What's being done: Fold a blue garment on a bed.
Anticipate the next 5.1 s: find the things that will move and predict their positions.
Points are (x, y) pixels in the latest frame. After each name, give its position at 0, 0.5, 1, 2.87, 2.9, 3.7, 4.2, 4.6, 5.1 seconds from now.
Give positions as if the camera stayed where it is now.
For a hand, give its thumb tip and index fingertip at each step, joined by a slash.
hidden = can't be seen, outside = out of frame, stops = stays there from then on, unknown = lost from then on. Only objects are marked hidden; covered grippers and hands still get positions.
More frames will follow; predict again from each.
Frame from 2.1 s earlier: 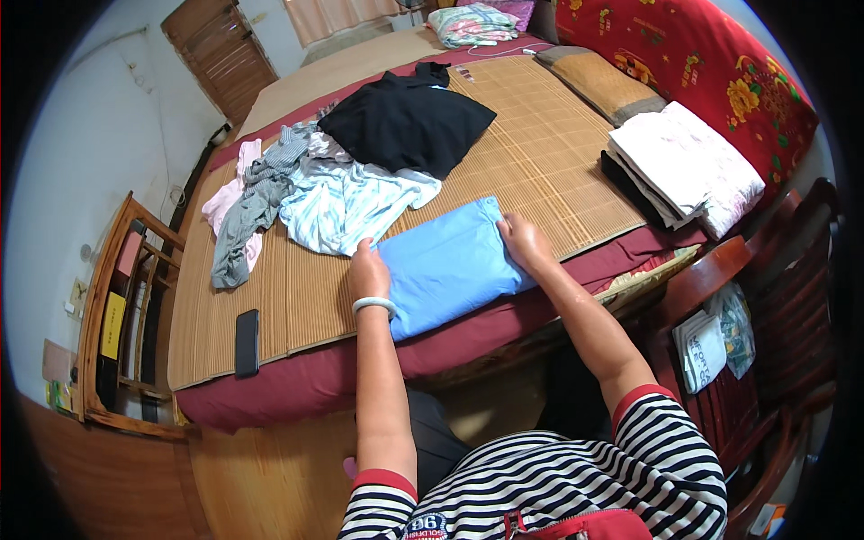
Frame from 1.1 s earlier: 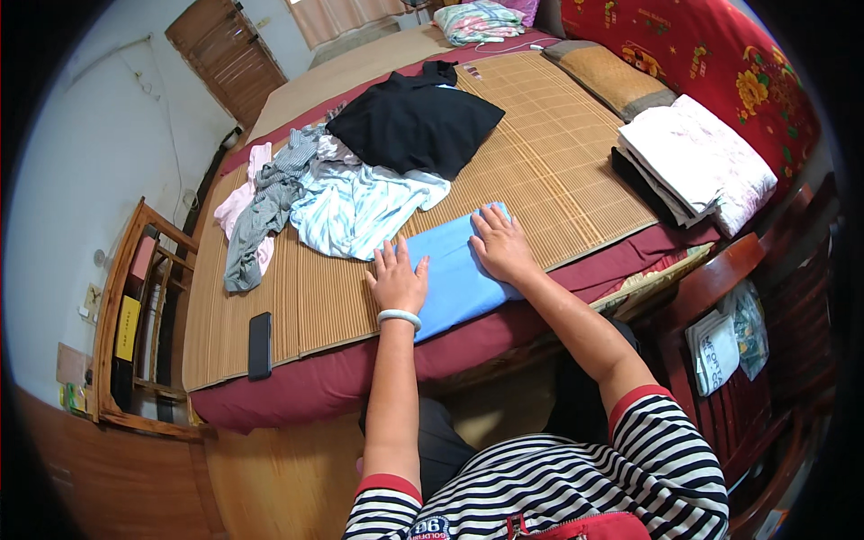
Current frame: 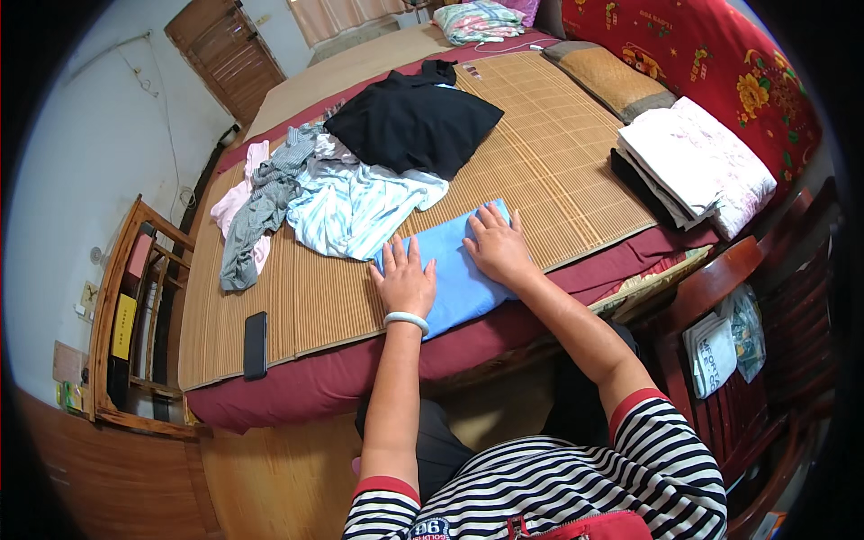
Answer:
left hand: (431, 263)/(410, 238) (430, 264)/(411, 238) (418, 261)/(395, 239) (414, 262)/(389, 238) (418, 261)/(393, 235) (409, 263)/(383, 244) (431, 262)/(416, 237) (398, 266)/(381, 247) (428, 330)/(416, 280)
right hand: (469, 242)/(475, 216) (439, 269)/(443, 239) (473, 243)/(480, 214) (457, 260)/(460, 231) (453, 263)/(453, 234) (468, 254)/(471, 228) (454, 272)/(453, 242) (486, 241)/(487, 211) (518, 295)/(498, 248)

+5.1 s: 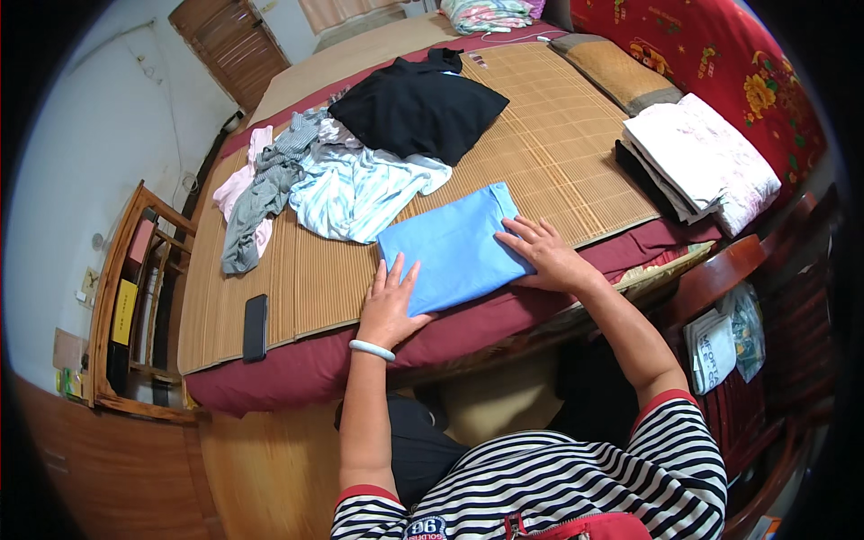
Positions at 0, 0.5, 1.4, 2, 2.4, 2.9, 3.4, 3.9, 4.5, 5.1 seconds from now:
folded blue garment: (456, 248) (451, 241) (450, 223) (451, 242) (476, 247) stops
left hand: (428, 314)/(417, 264) (387, 290)/(405, 270) (379, 242)/(379, 235) (368, 221)/(375, 225) (417, 248)/(389, 234) (442, 263)/(421, 240) (444, 266)/(421, 243) (448, 266)/(425, 242) stops
right hand: (519, 282)/(500, 234) (524, 257)/(507, 231) (501, 222)/(500, 181) (498, 191)/(514, 190) (524, 194)/(536, 181) (529, 490)/(470, 529) (548, 483)/(474, 526) (570, 466)/(478, 507) (580, 487)/(502, 511) (440, 478)/(437, 466)

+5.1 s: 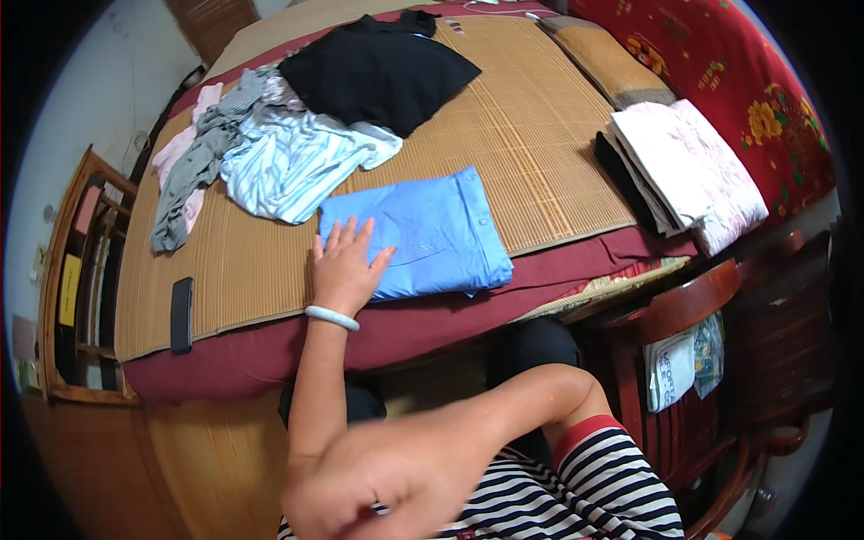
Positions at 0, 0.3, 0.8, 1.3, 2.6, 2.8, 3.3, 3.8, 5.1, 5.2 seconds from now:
left hand: (388, 251)/(365, 221) (373, 265)/(362, 236) (346, 242)/(336, 222) (439, 240)/(426, 205) (375, 240)/(368, 216) (371, 239)/(362, 215) (408, 237)/(408, 206) unknown
right hand: outside (331, 274)/(331, 241) (433, 212)/(446, 177) (439, 211)/(451, 178) (403, 240)/(409, 204) (423, 225)/(433, 190) (439, 218)/(446, 185) (444, 219)/(444, 188) (438, 214)/(450, 180) (426, 225)/(431, 187)

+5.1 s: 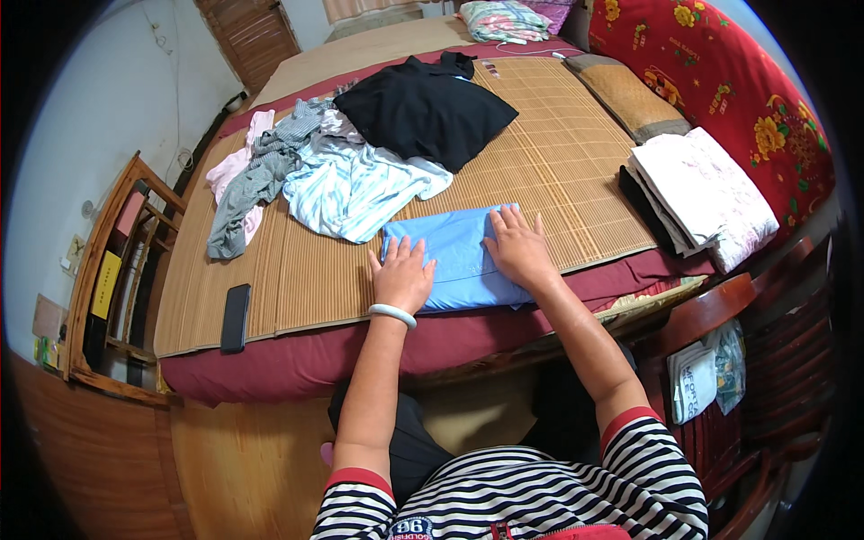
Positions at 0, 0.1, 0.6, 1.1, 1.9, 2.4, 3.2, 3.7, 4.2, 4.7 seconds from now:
left hand: (431, 263)/(418, 242) (436, 261)/(423, 240) (432, 266)/(417, 242) (421, 259)/(405, 240) (428, 262)/(408, 241) (446, 266)/(434, 246) (421, 261)/(402, 237) (449, 268)/(438, 243) (419, 263)/(402, 243) (463, 272)/(450, 242)
right hand: (487, 241)/(496, 211) (477, 249)/(481, 216) (460, 267)/(468, 231) (467, 253)/(476, 219) (474, 233)/(493, 208) (452, 282)/(449, 250) (484, 266)/(496, 227) (465, 274)/(472, 234) (500, 253)/(515, 218) (476, 267)/(482, 228)

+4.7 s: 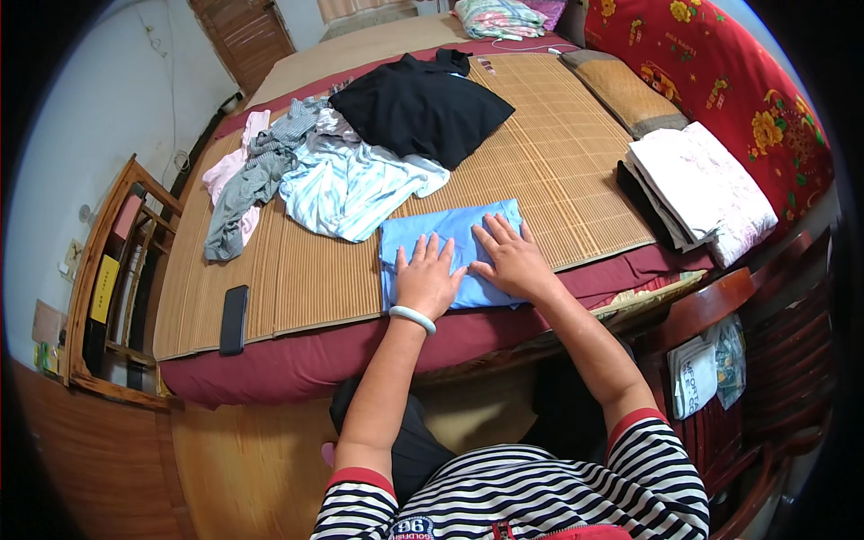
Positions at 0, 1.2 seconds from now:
left hand: (461, 269)/(448, 240) (405, 254)/(376, 245)
right hand: (474, 265)/(479, 225) (513, 229)/(532, 223)

